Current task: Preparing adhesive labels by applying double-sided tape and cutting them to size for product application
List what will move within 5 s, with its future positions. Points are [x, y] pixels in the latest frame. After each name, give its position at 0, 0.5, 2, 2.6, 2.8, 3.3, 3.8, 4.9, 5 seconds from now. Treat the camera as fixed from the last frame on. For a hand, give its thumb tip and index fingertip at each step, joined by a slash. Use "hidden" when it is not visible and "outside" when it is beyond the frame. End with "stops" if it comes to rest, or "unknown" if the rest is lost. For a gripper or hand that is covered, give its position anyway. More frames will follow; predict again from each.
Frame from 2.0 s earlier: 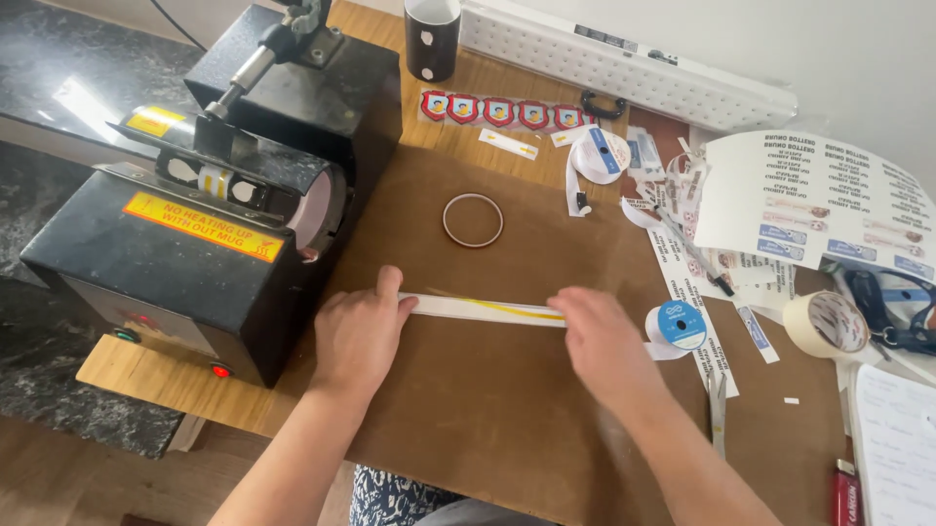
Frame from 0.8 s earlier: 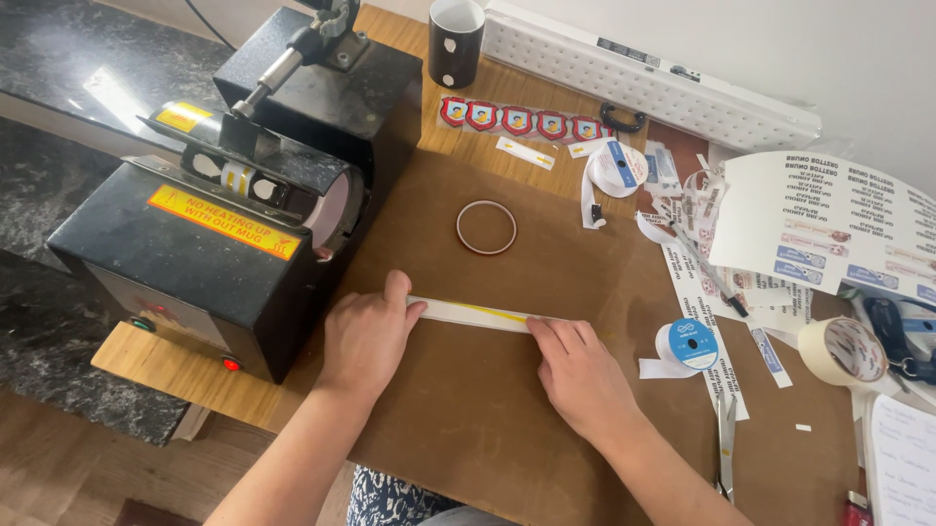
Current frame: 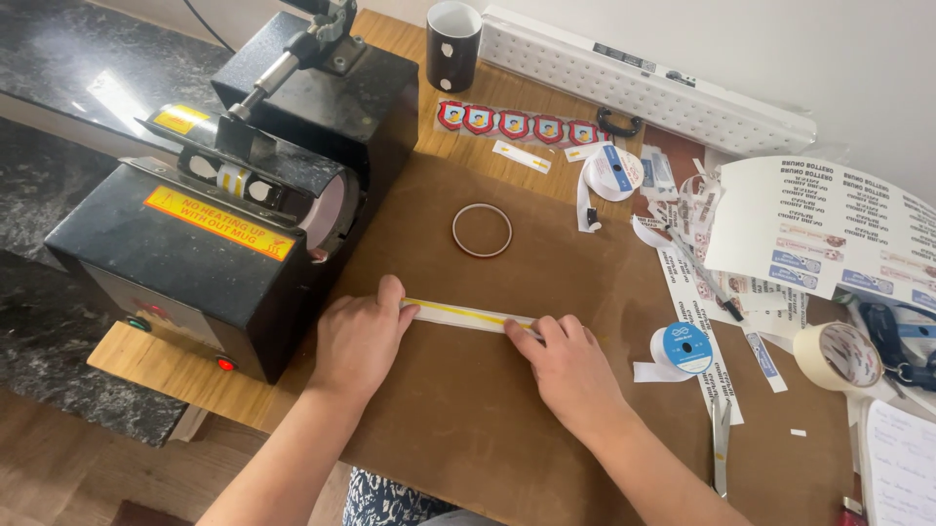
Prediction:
white ribbon strip with yellow tape: [488, 320] [487, 320] [481, 323] [482, 321] [482, 321] [474, 318] [469, 318] [476, 318] [476, 321]
left hand: [409, 312]/[390, 302] [409, 312]/[391, 304] [404, 306]/[393, 304] [398, 305]/[397, 294] [396, 307]/[393, 297] [377, 314]/[376, 294] [438, 368]/[420, 312] [426, 358]/[379, 294] [430, 366]/[394, 297]
right hand: [535, 351]/[512, 330] [518, 342]/[494, 334] [459, 353]/[445, 315] [456, 347]/[438, 314] [453, 348]/[436, 314] [448, 352]/[431, 313] [442, 372]/[430, 314] stops

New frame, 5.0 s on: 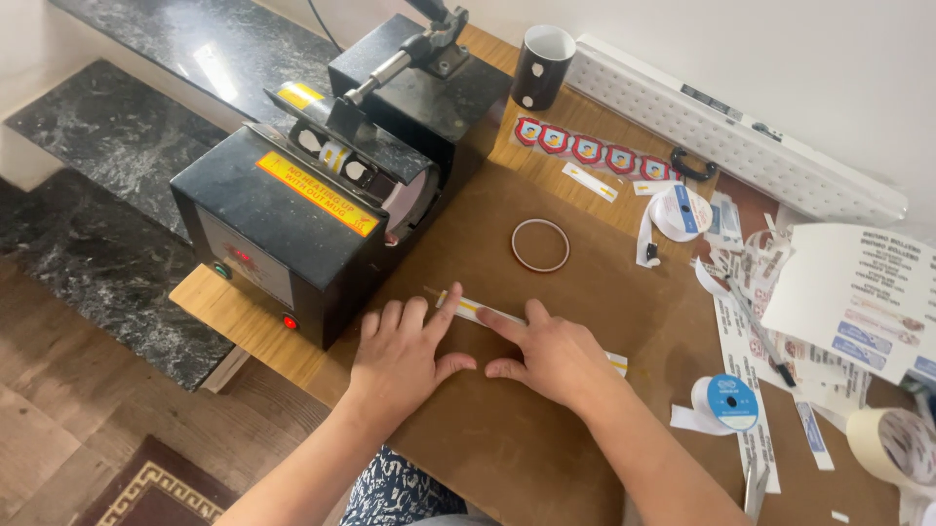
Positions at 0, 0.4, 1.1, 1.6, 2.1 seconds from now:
white ribbon strip with yellow tape: [528, 330] [539, 329] [567, 348] stops
thin amber tape roll: [540, 245] [540, 245] [544, 245] [633, 366] [622, 402]
left hand: [475, 364]/[451, 292] [479, 368]/[459, 310] [540, 270]/[532, 274] [599, 389]/[597, 389] [590, 427]/[584, 429]
right hand: [485, 371]/[484, 314] [543, 406]/[551, 335] [654, 503]/[655, 469] [706, 458]/[726, 433] [642, 454]/[666, 418]

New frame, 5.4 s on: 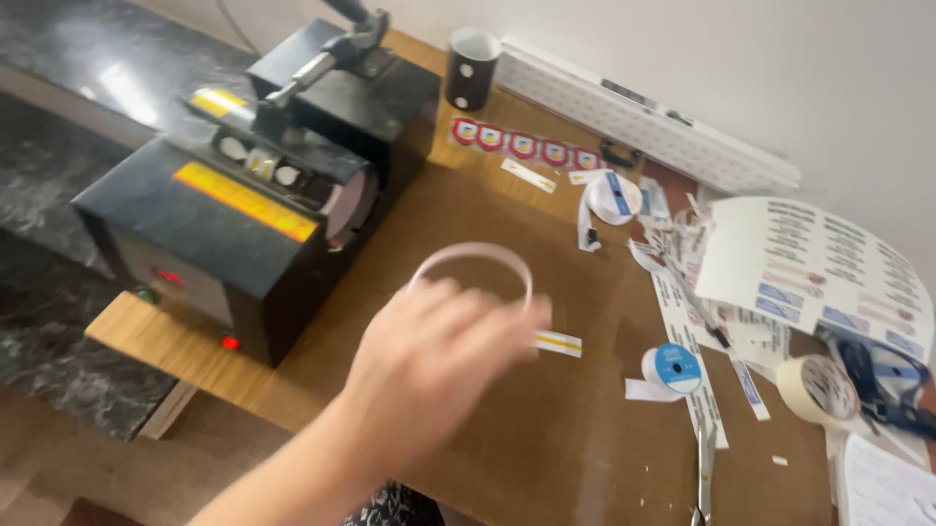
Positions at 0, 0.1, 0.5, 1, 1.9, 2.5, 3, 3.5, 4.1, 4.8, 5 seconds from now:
white ribbon strip with yellow tape: [547, 340] [547, 340] [547, 340] [491, 320] [482, 315] [477, 316] [476, 317] [482, 322] stops
thin amber tape roll: [471, 285] [472, 241] [464, 248] stops
left hand: [512, 347]/[537, 324] [490, 277]/[522, 257] [478, 277]/[502, 238] [467, 330]/[470, 317] [478, 362]/[473, 330] [479, 369]/[476, 336] stops

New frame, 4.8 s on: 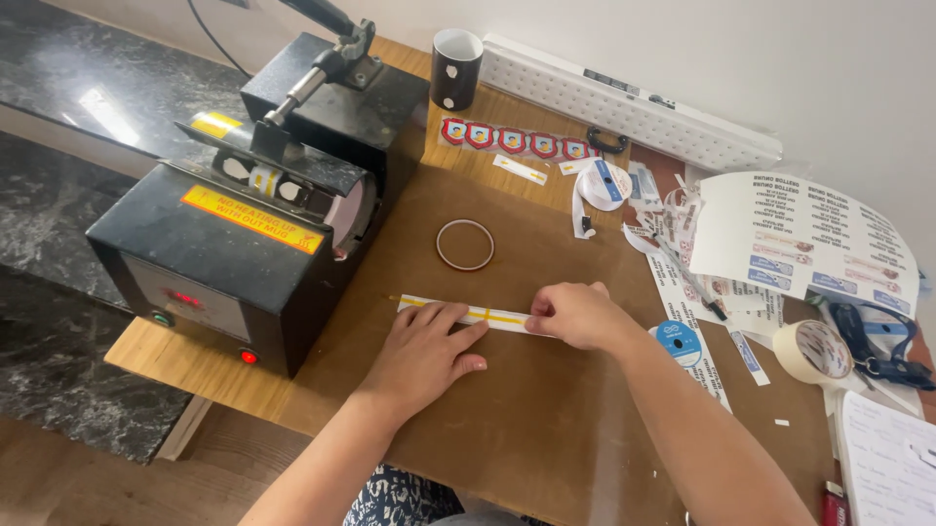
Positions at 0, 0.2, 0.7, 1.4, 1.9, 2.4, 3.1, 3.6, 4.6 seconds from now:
white ribbon strip with yellow tape: [493, 317] [492, 317] [498, 300] [507, 398] stops
left hand: [485, 360]/[483, 330] [485, 362]/[483, 329] [447, 326]/[442, 306] [506, 454]/[490, 410] [530, 480]/[501, 404] [535, 475]/[503, 395] [536, 469]/[503, 394] stops
right hand: [525, 326]/[539, 325] [523, 325]/[540, 326] [554, 316]/[566, 317] [560, 407]/[571, 393] [545, 377]/[512, 372] [536, 379]/[505, 382] [540, 382]/[510, 380] [527, 380]/[497, 364] [539, 378]/[505, 384]

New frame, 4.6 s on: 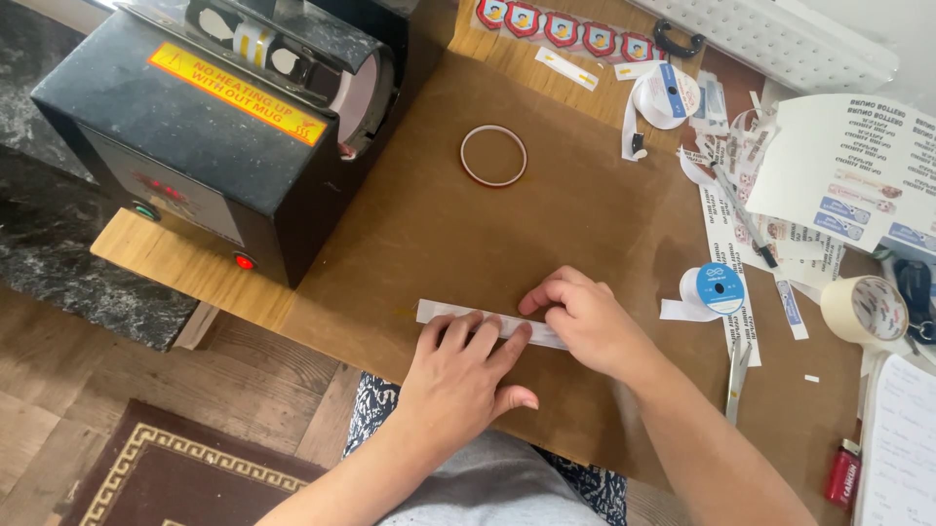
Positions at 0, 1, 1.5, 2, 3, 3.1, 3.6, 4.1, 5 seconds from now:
right hand: [562, 311]/[523, 313] [563, 313]/[530, 313] [555, 328]/[524, 313] [557, 324]/[521, 316] [550, 310]/[532, 303] [538, 311]/[529, 304] [528, 312]/[529, 314] [536, 299]/[527, 301] [523, 302]/[517, 319]

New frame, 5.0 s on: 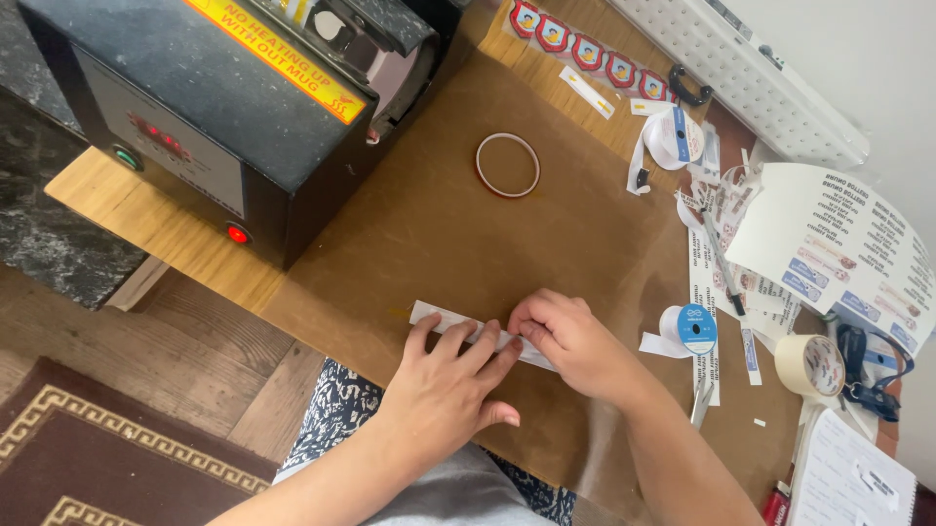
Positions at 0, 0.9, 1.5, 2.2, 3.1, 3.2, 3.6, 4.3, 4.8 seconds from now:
left hand: [524, 419]/[513, 340] [525, 417]/[516, 337] [522, 418]/[510, 342] [524, 416]/[512, 339] [521, 417]/[513, 337] [521, 418]/[513, 337] [525, 423]/[513, 338] [526, 454]/[497, 345] [523, 441]/[500, 344]
right hand: [524, 321]/[514, 337] [519, 329]/[520, 329] [520, 337]/[524, 338] [538, 329]/[521, 326] [545, 330]/[522, 329] [546, 331]/[522, 331] [547, 341]/[520, 341] [543, 351]/[517, 349] [519, 368]/[522, 356]

